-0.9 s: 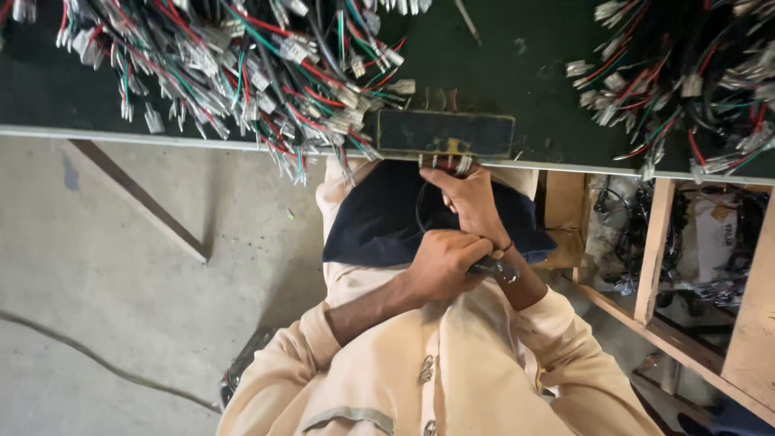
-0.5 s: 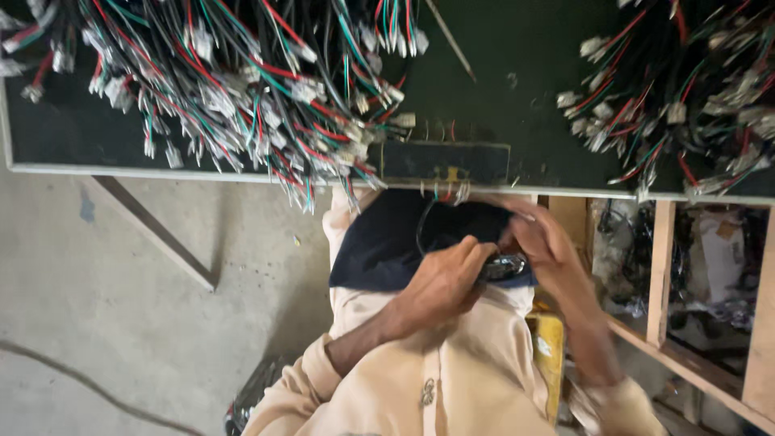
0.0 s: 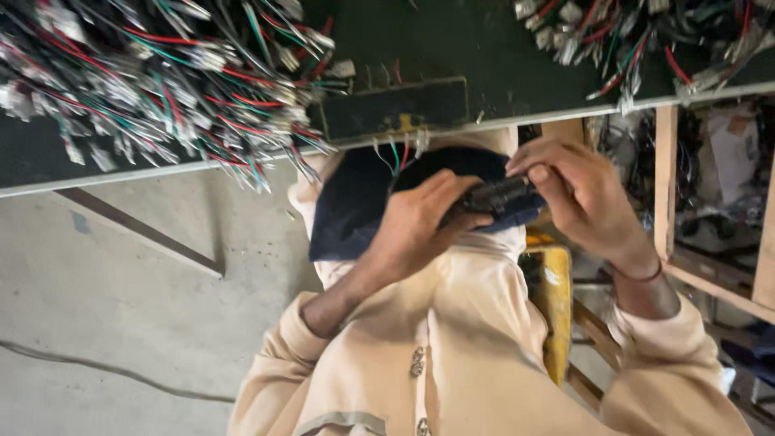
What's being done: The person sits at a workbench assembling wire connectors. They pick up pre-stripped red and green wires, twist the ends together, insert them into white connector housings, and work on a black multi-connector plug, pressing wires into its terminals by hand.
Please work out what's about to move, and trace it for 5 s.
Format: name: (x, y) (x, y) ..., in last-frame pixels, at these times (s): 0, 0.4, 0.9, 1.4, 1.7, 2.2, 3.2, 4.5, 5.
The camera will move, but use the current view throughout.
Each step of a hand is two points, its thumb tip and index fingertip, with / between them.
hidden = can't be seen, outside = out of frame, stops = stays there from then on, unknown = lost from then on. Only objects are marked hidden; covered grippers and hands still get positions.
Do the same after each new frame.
black cylindrical plug with attached cable: (494, 197) (499, 176) (442, 227) (451, 193) (429, 202) (432, 223) (439, 261) (425, 261) (418, 257)
left hand: (482, 225)/(475, 186) (473, 216)/(468, 165) (429, 264)/(402, 205) (430, 205)/(427, 183) (446, 208)/(421, 194) (442, 240)/(429, 217) (453, 265)/(436, 259) (441, 253)/(422, 250) (439, 256)/(417, 244)
right hand: (539, 169)/(525, 170) (531, 147)/(522, 163) (476, 241)/(453, 217) (509, 197)/(480, 176) (473, 206)/(463, 185) (476, 227)/(470, 205) (486, 248)/(454, 232) (464, 247)/(453, 226) (456, 238)/(445, 223)

